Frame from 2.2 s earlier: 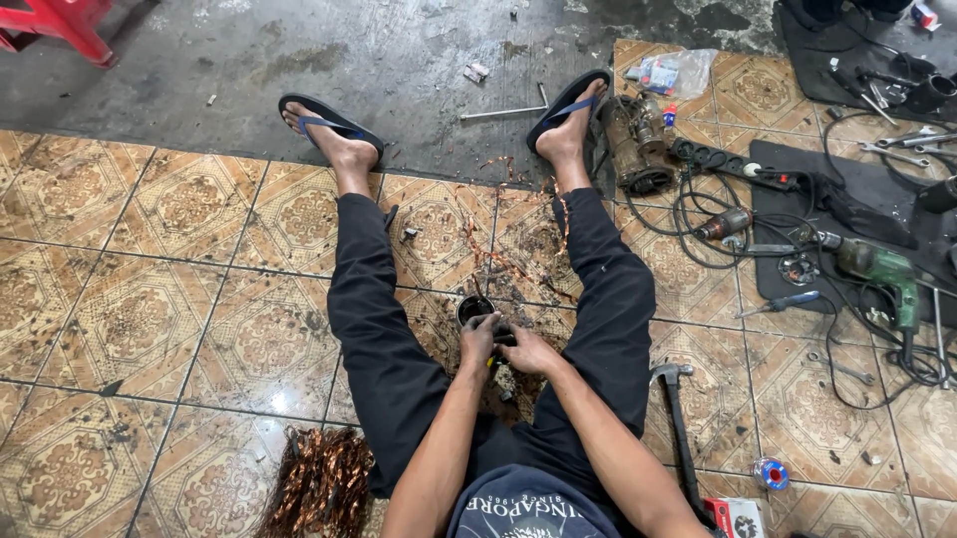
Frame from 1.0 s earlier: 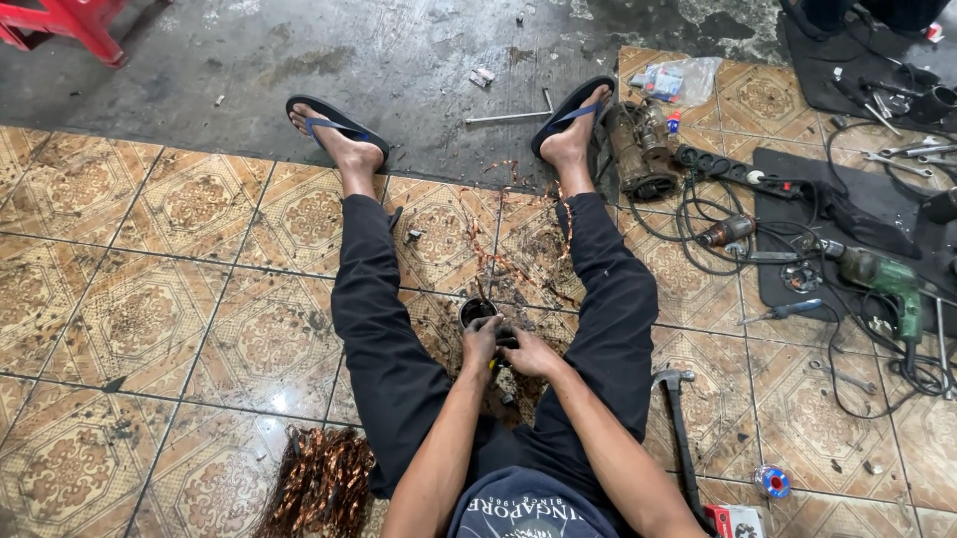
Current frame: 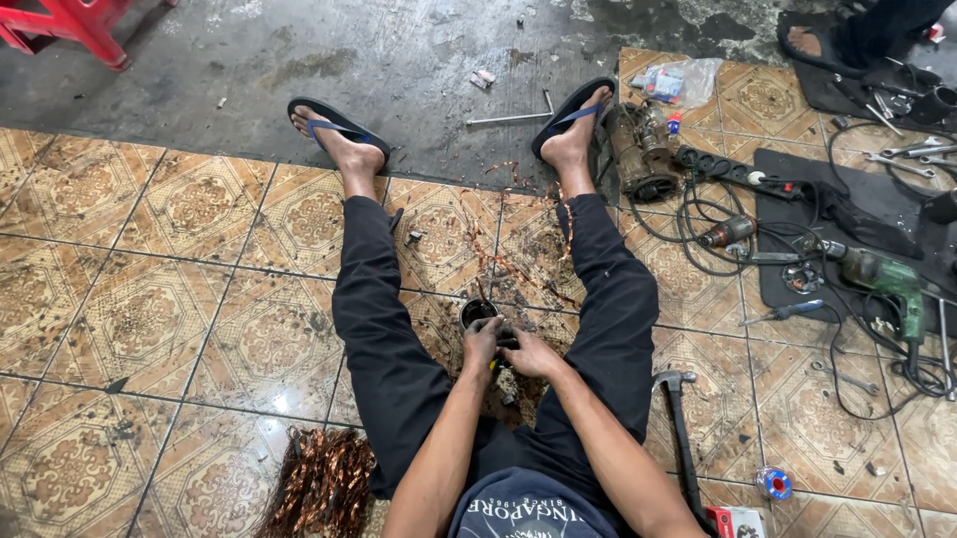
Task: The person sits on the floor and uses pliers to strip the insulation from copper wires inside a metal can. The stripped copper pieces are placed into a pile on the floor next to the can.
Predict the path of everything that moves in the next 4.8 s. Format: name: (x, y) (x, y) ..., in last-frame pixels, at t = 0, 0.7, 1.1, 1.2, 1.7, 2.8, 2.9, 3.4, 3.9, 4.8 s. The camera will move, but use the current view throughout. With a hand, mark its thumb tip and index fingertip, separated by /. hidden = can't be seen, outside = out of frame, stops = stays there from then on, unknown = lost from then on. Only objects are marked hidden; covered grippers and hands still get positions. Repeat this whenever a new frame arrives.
grey cylindrical metal can (motor housing): (478, 314) (478, 314) (478, 314) (478, 314) (478, 314) (478, 314) (479, 314) (478, 319) (484, 314) (497, 329)
long twisted copper wire strand: (505, 263) (505, 263) (505, 263) (505, 263) (505, 263) (505, 263) (505, 263) (505, 263) (544, 239) (547, 302)
left hand: (499, 316)/(495, 320) (499, 316)/(495, 320) (498, 316)/(494, 320) (499, 316)/(495, 321) (498, 315)/(494, 320) (456, 311)/(445, 316) (460, 313)/(455, 321) (458, 313)/(454, 324) (463, 293)/(480, 297) (483, 301)/(483, 308)
right hand: (492, 355)/(495, 345) (491, 354)/(495, 343) (493, 354)/(495, 344) (494, 353)/(496, 343) (491, 356)/(496, 344) (503, 324)/(506, 315) (493, 332)/(498, 306) (467, 336)/(481, 299) (493, 340)/(514, 299) (512, 325)/(524, 328)

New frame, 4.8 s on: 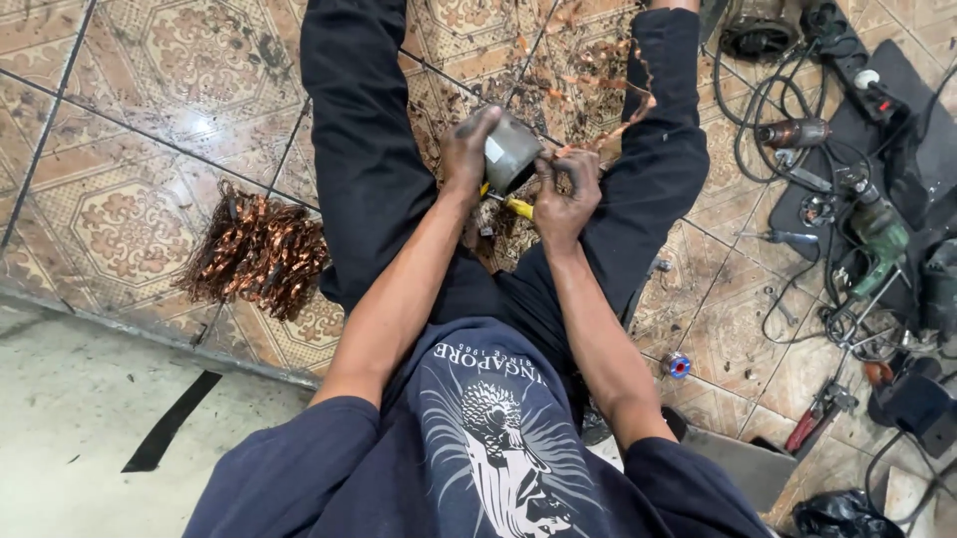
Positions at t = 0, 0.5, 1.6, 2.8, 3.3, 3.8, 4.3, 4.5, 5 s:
grey cylindrical metal can (motor housing): (510, 152) (484, 129) (474, 107) (479, 111) (486, 118) (479, 124) (471, 116) (463, 106) (457, 102)
pliers with yellow and green handles: (490, 196) (490, 196) (496, 177) (520, 207) (528, 177) (509, 178) (496, 172) (512, 198) (566, 186)
long twisted copper wire strand: (576, 138) (539, 94) (516, 64) (528, 80) (548, 113) (530, 140) (490, 130) (483, 116) (545, 127)
left hand: (504, 106)/(494, 115) (455, 89)/(474, 97) (433, 88)/(443, 85) (442, 84)/(464, 83) (454, 84)/(467, 84) (449, 86)/(457, 97) (433, 83)/(436, 91) (426, 77)/(446, 77) (416, 80)/(439, 70)
right hand: (533, 156)/(547, 167) (512, 176)/(517, 161) (472, 194)/(495, 199) (547, 223)/(558, 262) (540, 193)/(550, 233) (491, 217)/(512, 226) (489, 199)/(490, 200) (524, 212)/(540, 250) (582, 210)/(561, 188)

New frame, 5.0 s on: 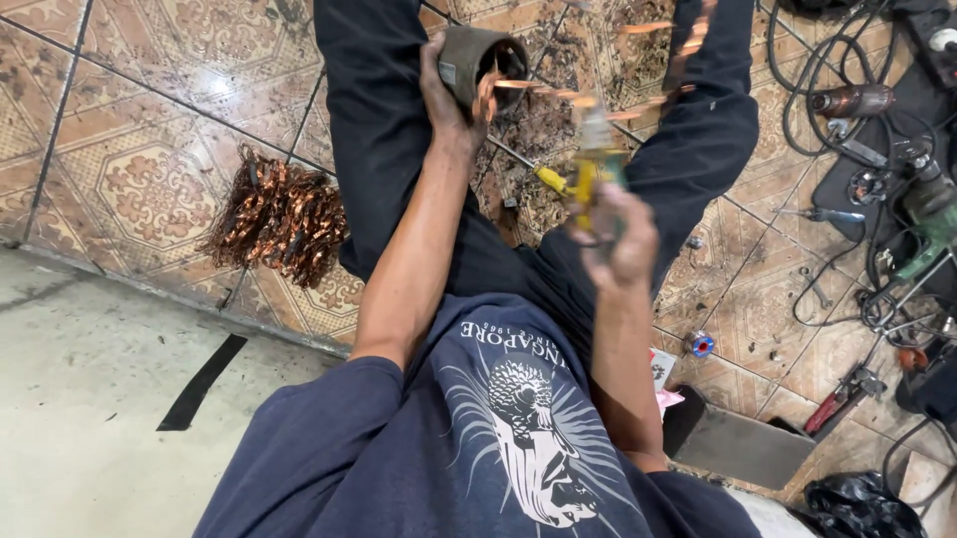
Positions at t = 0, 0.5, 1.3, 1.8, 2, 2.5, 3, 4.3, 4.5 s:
grey cylindrical metal can (motor housing): (483, 70) (484, 70) (494, 74) (514, 93) (516, 91) (502, 78) (503, 78) (519, 92) (504, 82)
pliers with yellow and green handles: (597, 164) (598, 170) (551, 194) (570, 209) (601, 218) (555, 186) (549, 166) (536, 168) (531, 157)
long twisted copper wire strand: (576, 99) (541, 100) (518, 105) (539, 144) (537, 164) (491, 172) (508, 172) (501, 198) (496, 190)
left hand: (440, 45)/(465, 35) (441, 51)/(478, 48) (456, 49)/(486, 61) (493, 50)/(504, 54) (485, 45)/(503, 57) (478, 39)/(514, 39) (485, 40)/(510, 43) (510, 51)/(517, 67) (496, 46)/(495, 71)
right hand: (612, 191)/(590, 166) (608, 199)/(604, 235) (560, 231)/(566, 261) (588, 226)/(599, 264) (628, 234)/(628, 286) (576, 198)/(586, 248) (565, 173)/(579, 214) (542, 203)/(547, 191) (540, 192)/(540, 185)

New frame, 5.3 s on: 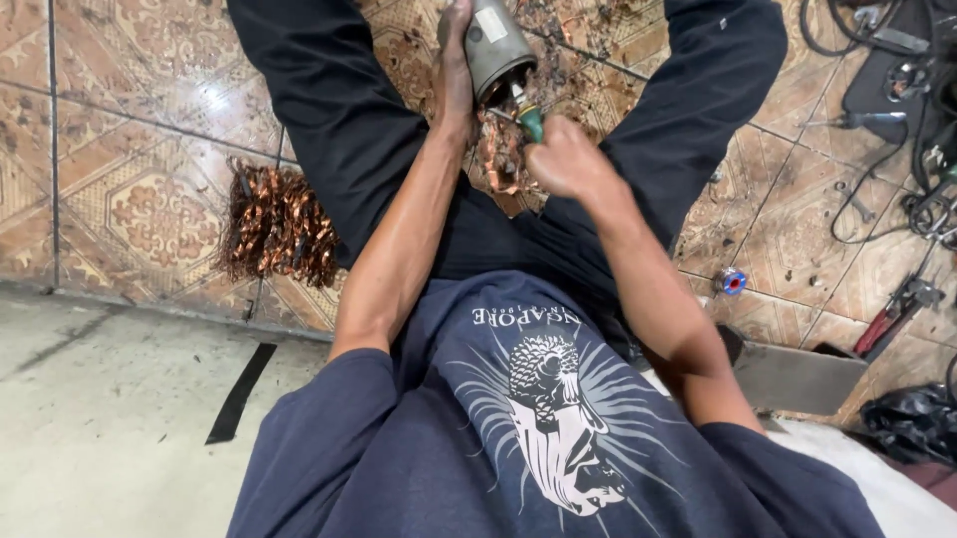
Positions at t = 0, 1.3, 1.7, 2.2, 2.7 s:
grey cylindrical metal can (motor housing): (490, 48) (464, 35) (460, 33) (465, 35) (471, 33)
long twisted copper wire strand: (501, 152) (505, 141) (497, 134) (500, 128) (520, 124)
left hand: (461, 23)/(476, 22) (417, 10)/outside (414, 8)/outside (419, 6)/outside (435, 8)/outside
right hand: (540, 157)/(537, 154) (553, 154)/(558, 154) (550, 166)/(560, 162) (552, 162)/(556, 154) (534, 143)/(554, 144)

